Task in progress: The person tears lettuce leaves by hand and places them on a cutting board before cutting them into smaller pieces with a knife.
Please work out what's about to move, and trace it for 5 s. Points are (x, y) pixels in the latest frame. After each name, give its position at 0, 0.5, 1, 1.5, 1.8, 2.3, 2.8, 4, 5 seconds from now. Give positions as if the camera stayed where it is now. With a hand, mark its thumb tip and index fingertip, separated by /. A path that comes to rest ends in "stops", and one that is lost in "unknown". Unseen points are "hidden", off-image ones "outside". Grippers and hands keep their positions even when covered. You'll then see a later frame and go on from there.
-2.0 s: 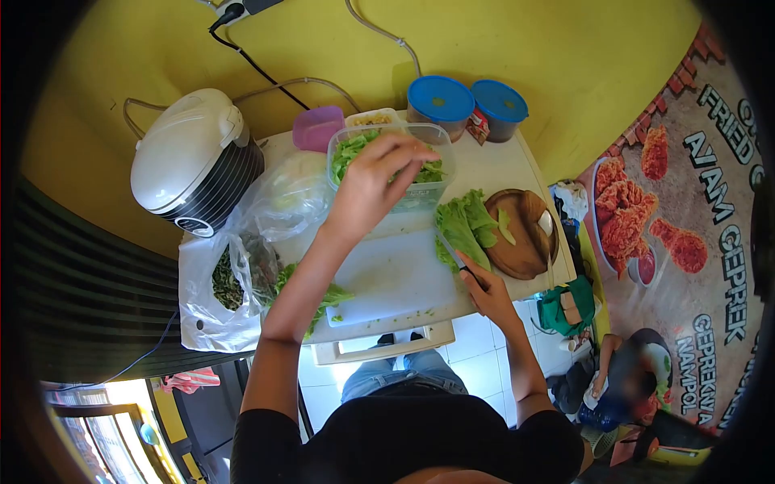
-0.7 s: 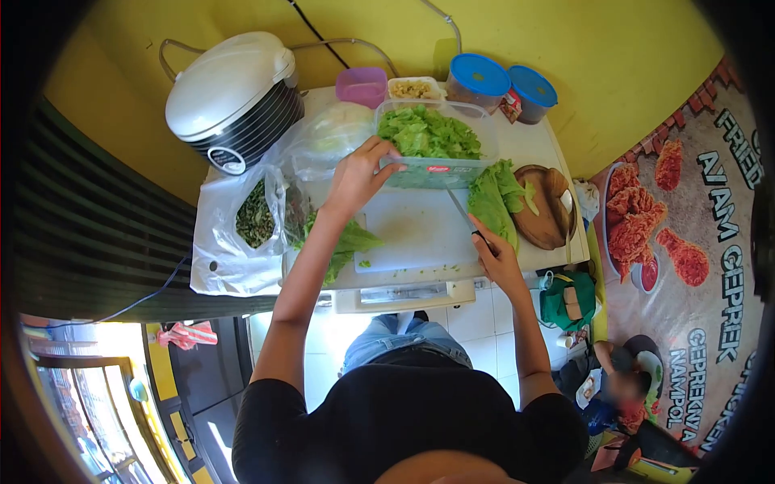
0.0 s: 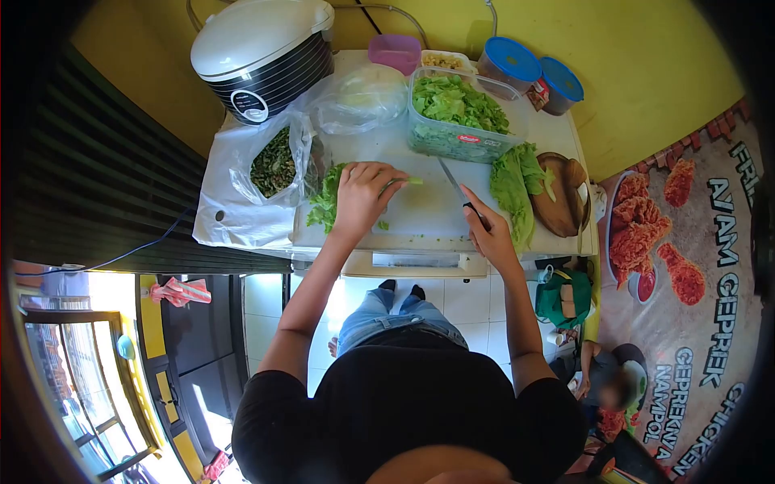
black-handled knife: (464, 195) (476, 207) (480, 208) (458, 191) (436, 178) (461, 190) (459, 189) (430, 197) (465, 239)
green lettuce leaf: (383, 184) (400, 197) (400, 197) (400, 197) (401, 194) (426, 192) (425, 194) (427, 193) (439, 193)
small lettuce scrap: (383, 225) (383, 225) (481, 103) hidden hidden hidden hidden hidden hidden
left hand: (403, 186)/(400, 177) (380, 237)/(384, 223) (472, 116)/(478, 98) (399, 179)/(382, 164) (398, 201)/(384, 192) (426, 221)/(430, 198) (420, 228)/(427, 207) (421, 219)/(418, 199) (412, 215)/(410, 197)
right hand: (465, 211)/(462, 188) (477, 222)/(476, 199) (481, 226)/(480, 203) (463, 204)/(458, 191) (441, 196)/(437, 186) (458, 205)/(458, 194) (451, 198)/(459, 198) (438, 225)/(434, 194) (466, 260)/(464, 229)

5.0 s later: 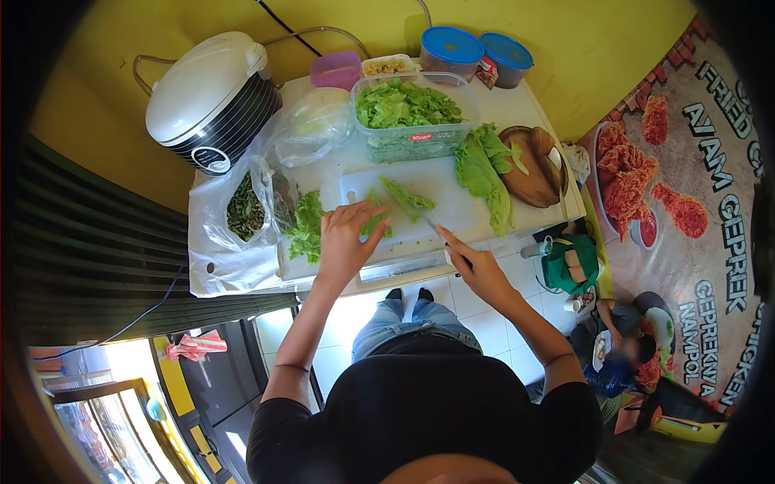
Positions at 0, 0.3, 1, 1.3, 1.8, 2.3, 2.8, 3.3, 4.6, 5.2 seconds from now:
black-handled knife: (441, 236) (459, 205) (445, 212) (433, 200) (443, 213) (427, 217) (433, 225) (438, 208) (426, 205) (419, 214)
left hand: (383, 226)/(378, 209) (422, 215)/(424, 198) (399, 229)/(416, 212) (398, 232)/(417, 213) (398, 229)/(412, 212) (402, 231)/(408, 217) (401, 231)/(409, 216) (401, 226)/(405, 207) (404, 237)/(403, 208) (406, 237)/(401, 212)
right hand: (448, 257)/(438, 227) (464, 226)/(459, 197) (452, 230)/(444, 204) (444, 227)/(438, 198) (453, 234)/(445, 211) (441, 243)/(433, 214) (445, 252)/(438, 222) (449, 230)/(441, 201) (441, 224)/(428, 201) (435, 238)/(422, 213)

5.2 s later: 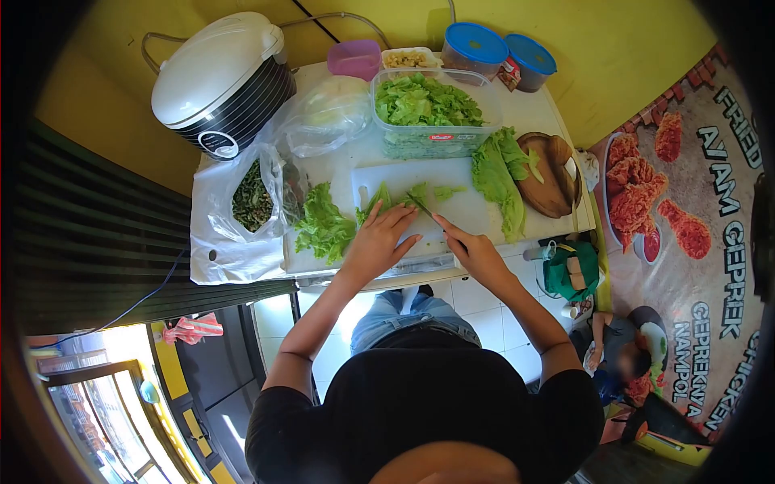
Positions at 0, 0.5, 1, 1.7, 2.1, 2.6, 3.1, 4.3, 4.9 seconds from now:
black-handled knife: (432, 215) (442, 234) (470, 230) (447, 213) (440, 213) (444, 217) (445, 212) (422, 212) (452, 206)
green lettuce leaf: (409, 200) (389, 202) (420, 194) (413, 197) (406, 198) (409, 199) (397, 204) (389, 204) (375, 208)
left hand: (418, 238)/(414, 212) (411, 238)/(407, 214) (415, 210)/(423, 191) (421, 232)/(420, 204) (420, 233)/(417, 206) (415, 230)/(413, 207) (404, 213)/(404, 189) (416, 239)/(411, 213) (433, 225)/(427, 203)
right hand: (447, 241)/(435, 214) (455, 260)/(449, 232) (479, 256)/(475, 227) (457, 233)/(449, 204) (453, 235)/(442, 208) (455, 237)/(446, 211) (455, 233)/(447, 204) (438, 239)/(429, 211) (457, 228)/(452, 197)

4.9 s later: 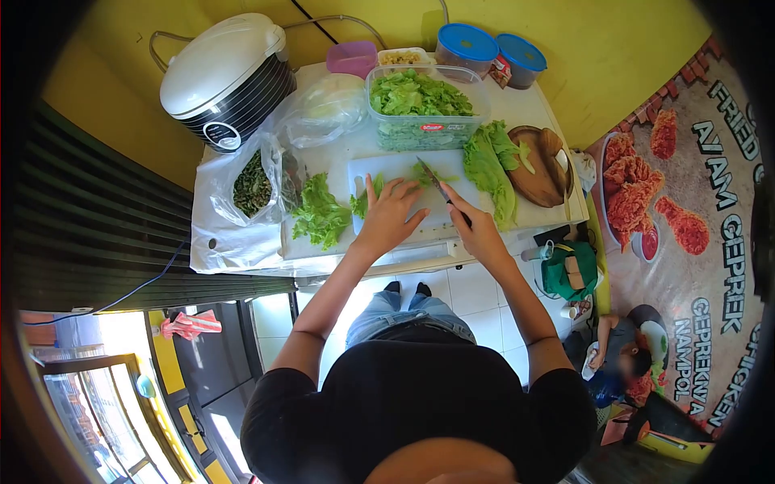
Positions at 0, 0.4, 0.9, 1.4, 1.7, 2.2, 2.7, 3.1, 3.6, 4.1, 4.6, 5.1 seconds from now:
black-handled knife: (443, 192) (428, 207) (427, 203) (427, 195) (428, 189) (410, 209) (402, 197) (417, 203) (427, 202) (412, 203) (395, 193) (418, 217)
green lettuce leaf: (369, 196) (373, 198) (380, 198) (374, 192) (381, 194) (379, 207) (378, 202) (377, 200) (395, 185) (391, 188) (390, 188) (370, 198)
left hand: (425, 212)/(419, 191) (379, 217)/(373, 192) (383, 227)/(389, 207) (373, 198)/(371, 188) (391, 216)/(388, 196) (399, 223)/(390, 201) (396, 219)/(391, 198) (389, 220)/(391, 200) (382, 210)/(399, 199) (383, 221)/(390, 207) (383, 220)/(388, 208) (369, 218)/(370, 207)
right hand: (449, 214)/(443, 184) (437, 227)/(429, 201) (435, 222)/(428, 195) (434, 215)/(429, 190) (432, 208)/(430, 182) (416, 226)/(413, 201) (413, 226)/(407, 195) (429, 231)/(422, 201) (436, 220)/(425, 193) (423, 224)/(414, 195) (412, 223)/(401, 194) (434, 243)/(423, 217)

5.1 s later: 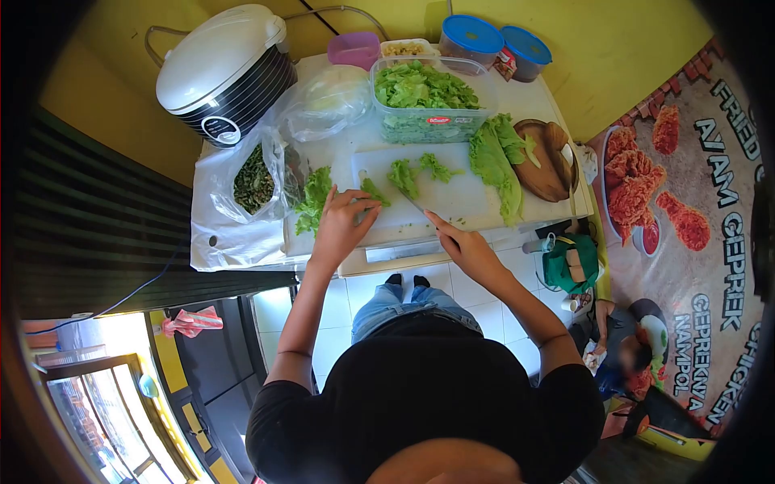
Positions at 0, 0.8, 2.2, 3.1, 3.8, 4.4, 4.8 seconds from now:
black-handled knife: (424, 212) (438, 191) (430, 207) (423, 208) (420, 207) (432, 205) (433, 203)
green lettuce leaf: (374, 192) (398, 185) (389, 193) (395, 179) (391, 183) stops
left hand: (375, 213)/(375, 201) (401, 206)/(400, 183) (397, 211)/(401, 196) (395, 191)/(392, 175) (392, 192)/(381, 187) (373, 188)/(377, 176) (379, 200)/(389, 188)
right hand: (440, 238)/(430, 211) (444, 211)/(438, 185) (445, 231)/(436, 202) (434, 230)/(425, 203) (431, 233)/(423, 203) (442, 224)/(431, 197) (446, 222)/(433, 197)

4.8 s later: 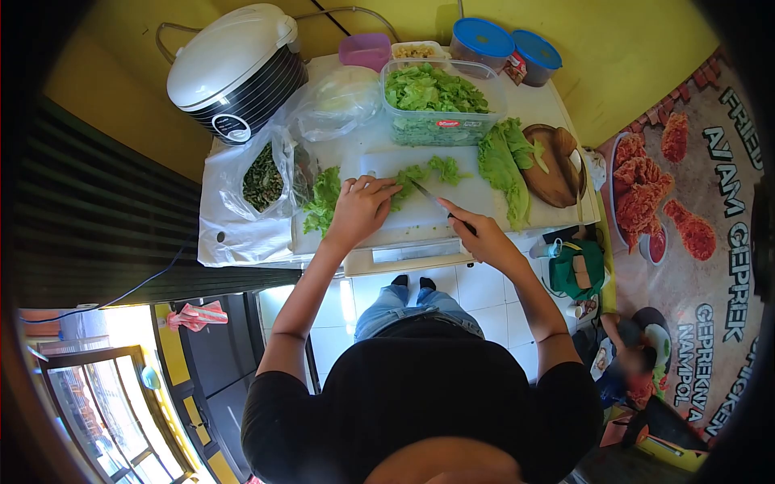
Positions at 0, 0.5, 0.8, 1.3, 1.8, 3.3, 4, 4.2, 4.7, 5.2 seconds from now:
black-handled knife: (441, 206) (422, 201) (416, 195) (411, 194) (416, 203) (425, 199) (451, 208) (449, 209) stops
green lettuce leaf: (397, 188) (395, 182) (396, 183) (392, 182) (393, 182) (398, 186) (381, 194) stops
left hand: (387, 201)/(397, 189) (401, 216)/(401, 190) (398, 215)/(398, 191) (397, 215)/(398, 193) (397, 214)/(398, 194) (409, 215)/(403, 193) (415, 219)/(411, 203) (414, 223)/(411, 199) (419, 229)/(416, 202) (413, 230)/(411, 208)
right hand: (452, 225)/(440, 200) (429, 219)/(420, 191) (428, 219)/(420, 192) (426, 223)/(418, 193) (429, 233)/(423, 200) (435, 223)/(427, 194) (460, 227)/(453, 198) (458, 227)/(449, 200) (455, 220)/(440, 198) (459, 226)/(445, 203)

